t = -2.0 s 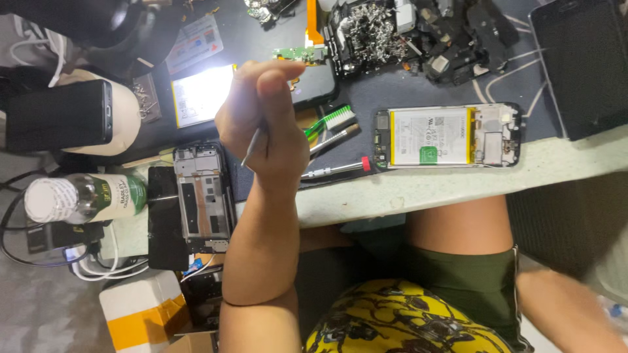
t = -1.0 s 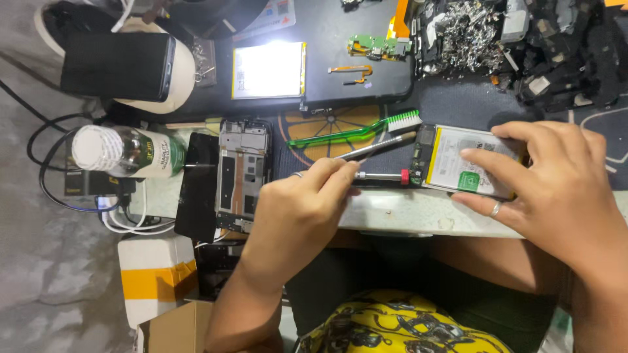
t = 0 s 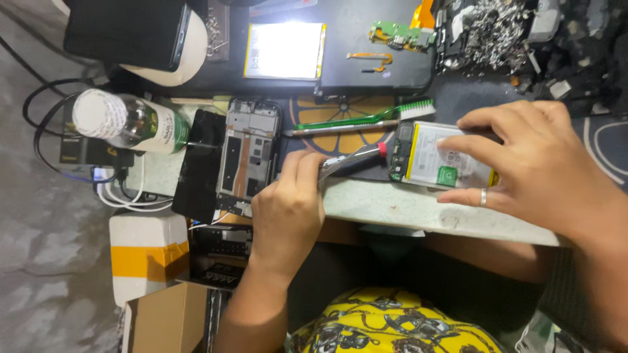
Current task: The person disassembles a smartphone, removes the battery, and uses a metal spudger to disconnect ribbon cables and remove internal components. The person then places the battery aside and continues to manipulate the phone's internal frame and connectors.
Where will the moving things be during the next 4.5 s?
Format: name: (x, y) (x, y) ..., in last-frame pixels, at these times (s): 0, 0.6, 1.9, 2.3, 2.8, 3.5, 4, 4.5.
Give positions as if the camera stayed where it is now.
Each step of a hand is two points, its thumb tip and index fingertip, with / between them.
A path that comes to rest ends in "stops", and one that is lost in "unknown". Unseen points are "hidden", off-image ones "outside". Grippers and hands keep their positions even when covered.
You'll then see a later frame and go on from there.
opened smartphone with yellow-edged battery: (465, 160) (468, 164) (452, 162) (453, 165) (452, 166) (455, 164) (452, 164) (457, 169)
metal spudger: (324, 175) (330, 172) (352, 226) (360, 233) (373, 241) (371, 238) stops
small black phone speaker cover: (404, 137) (397, 138) (397, 138) (397, 138) (397, 138) (397, 138) (394, 137) (421, 119)
left hand: (313, 178)/(320, 159) (323, 174)/(324, 150) (379, 212)/(378, 196) (380, 217)/(381, 204) (377, 221)/(386, 211) (381, 217)/(385, 209) (384, 220)/(386, 208) (381, 217)/(381, 209)
right hand: (446, 201)/(447, 143) outside/(618, 127) (429, 199)/(401, 135) (424, 202)/(405, 132) (426, 202)/(406, 133) (427, 199)/(392, 147) (421, 168)/(393, 147) (432, 119)/(424, 107)

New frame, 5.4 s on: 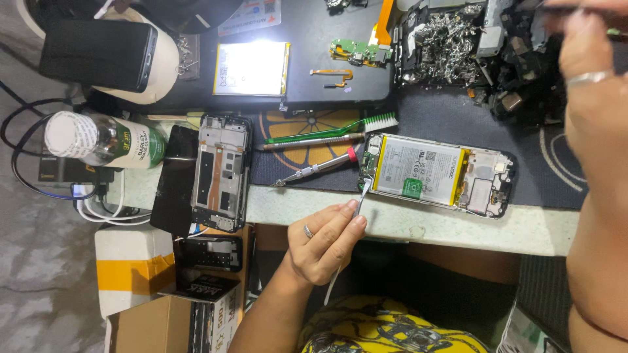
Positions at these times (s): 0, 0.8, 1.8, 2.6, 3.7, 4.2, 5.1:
opened smartphone with yellow-edged battery: (437, 175) (437, 175) (437, 175) (437, 175) (424, 173) stops
metal spudger: (347, 241) (342, 242) (334, 243) (344, 240) (327, 232) (325, 230) (355, 252)
left hand: (358, 218)/(359, 213) (359, 216)/(354, 211) (354, 220)/(349, 210) (369, 228)/(367, 214) (358, 222)/(343, 214) (350, 224)/(344, 217) (370, 224)/(355, 228)
right hand: (553, 40)/(548, 28) (440, 149)/(424, 126) (522, 101)/(528, 107) (479, 154)/(471, 132) (437, 211)/(411, 148) (440, 214)/(411, 148) (438, 214)/(407, 142)

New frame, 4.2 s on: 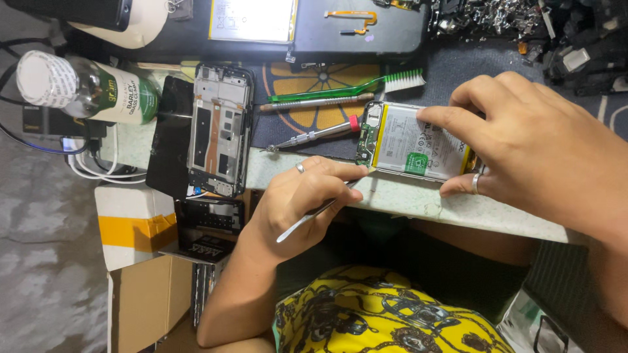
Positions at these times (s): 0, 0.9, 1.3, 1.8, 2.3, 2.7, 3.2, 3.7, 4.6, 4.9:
metal spudger: (325, 205) (356, 231) (331, 192) (345, 229) (327, 191) (347, 235) (323, 187) (350, 234) (334, 217) (369, 242)
left hand: (353, 199)/(347, 192) (376, 201)/(359, 206) (363, 186)/(355, 181) (368, 194)/(351, 204) (359, 180)/(353, 181) (366, 198)/(345, 213) (365, 180)/(351, 178) (375, 196)/(353, 209) (366, 194)/(349, 199) (381, 205)/(364, 227)

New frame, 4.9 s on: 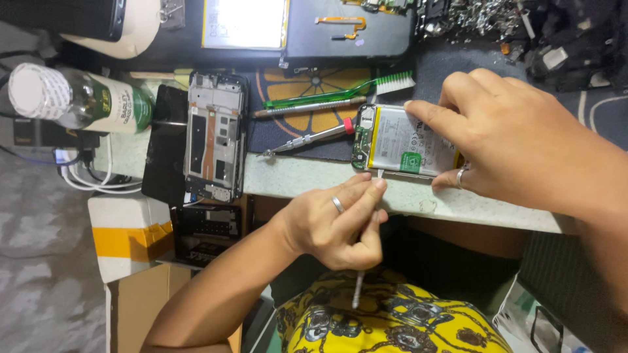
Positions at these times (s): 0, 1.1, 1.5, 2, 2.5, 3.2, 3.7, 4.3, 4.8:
metal spudger: (368, 238) (329, 185) (367, 241) (340, 212) (341, 209) (350, 223) (341, 200) (376, 238) (344, 216)
left hand: (378, 201)/(362, 223) (356, 175)/(353, 179) (380, 208)/(356, 230) (362, 190)/(359, 192) (366, 190)/(359, 192) (367, 202)/(367, 198) (376, 184)/(363, 187) (389, 209)/(365, 221) (378, 202)/(360, 202)

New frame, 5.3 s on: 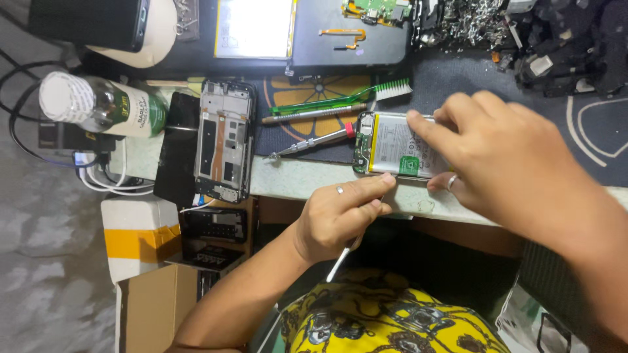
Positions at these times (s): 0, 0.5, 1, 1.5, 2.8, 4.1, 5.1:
opened smartphone with yellow-edged battery: (432, 147) (436, 149) (443, 149) (443, 147) (445, 149) (437, 150) (439, 150)
metal spudger: (357, 230) (337, 247) (344, 180) (346, 172) (346, 180) (342, 154) (406, 211)
left hand: (379, 205)/(367, 205) (389, 229)/(374, 224) (375, 176)/(368, 171) (374, 173)/(371, 167) (384, 179)/(373, 175) (367, 168)/(350, 143) (383, 182)/(391, 176)
right hand: (438, 187)/(418, 122) (452, 187)/(425, 151) (424, 187)/(435, 162) (423, 185)/(434, 158) (431, 188)/(429, 178) (421, 172)/(427, 168) (426, 190)/(428, 180)

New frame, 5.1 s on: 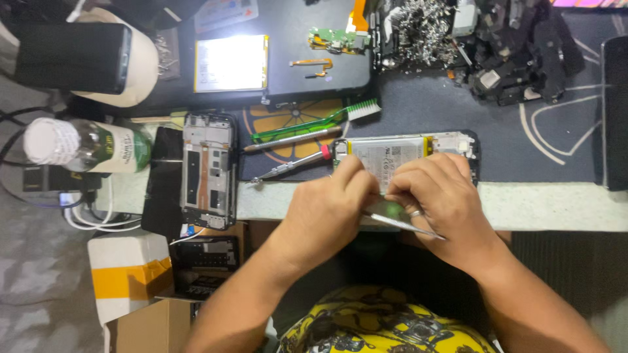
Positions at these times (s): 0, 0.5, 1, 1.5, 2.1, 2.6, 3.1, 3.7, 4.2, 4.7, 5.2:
opened smartphone with yellow-edged battery: (405, 163) (406, 163) (403, 163) (406, 162) (408, 162) (408, 166) (412, 168) (428, 138) (460, 121) (430, 81) (424, 81)
metal spudger: (383, 220) (380, 244) (360, 203) (379, 188) (385, 178) (387, 179) (385, 192) (366, 176) (390, 183) (395, 137) (389, 131)
left hand: (361, 196)/(366, 189) (368, 221)/(374, 195) (364, 195)/(372, 176) (384, 188)/(381, 184) (387, 185)/(379, 183) (386, 185)/(377, 186) (388, 196)/(384, 193) (389, 177)/(384, 173) (410, 178)/(404, 172) (414, 157)/(407, 158) (417, 154)/(414, 158)
right hand: (399, 200)/(398, 190) (392, 187)/(399, 182) (394, 188)/(399, 182) (400, 201)/(398, 178) (411, 198)/(410, 190) (410, 216)/(404, 198) (412, 225)/(403, 206) (436, 237)/(437, 216) (404, 180)/(458, 105) (432, 140)/(397, 71) (434, 129)/(381, 88)

